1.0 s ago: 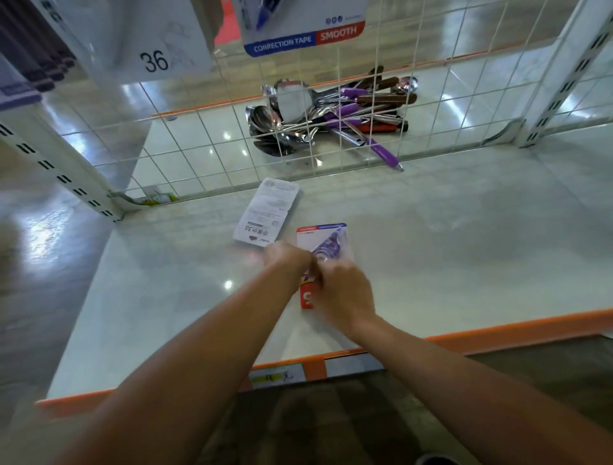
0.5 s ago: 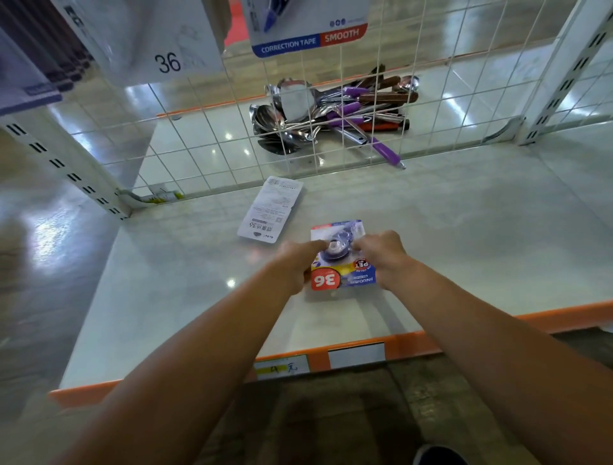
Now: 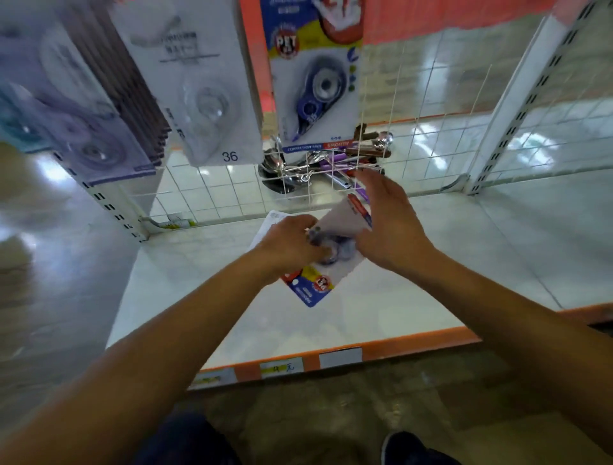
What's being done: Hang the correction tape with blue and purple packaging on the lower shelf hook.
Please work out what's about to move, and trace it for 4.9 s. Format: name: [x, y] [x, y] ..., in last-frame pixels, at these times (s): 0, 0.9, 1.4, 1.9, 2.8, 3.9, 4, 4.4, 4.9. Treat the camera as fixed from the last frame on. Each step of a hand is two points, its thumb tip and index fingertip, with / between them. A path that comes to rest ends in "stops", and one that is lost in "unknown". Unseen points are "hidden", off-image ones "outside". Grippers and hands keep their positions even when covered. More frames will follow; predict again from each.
blue and red correction tape pack: [329, 249] [358, 143] [347, 138] [322, 77] [336, 96] stops
purple correction tape pack: [269, 228] [269, 228] [269, 228] [269, 228] [286, 244] [236, 258] [210, 253] [47, 222] outside
left hand: [335, 249]/[323, 236] [322, 120]/[323, 134] [308, 107]/[309, 106] [288, 89]/[301, 110] [275, 265]/[286, 259] [211, 220]/[226, 225] [184, 216]/[204, 222] [20, 183]/[42, 172] outside
right hand: [349, 232]/[354, 170] [383, 117]/[378, 89] [373, 105]/[368, 81] [326, 80]/[334, 108] [309, 274]/[308, 256] [258, 228]/[246, 232] [233, 222]/[221, 227] [66, 148]/[38, 159] outside

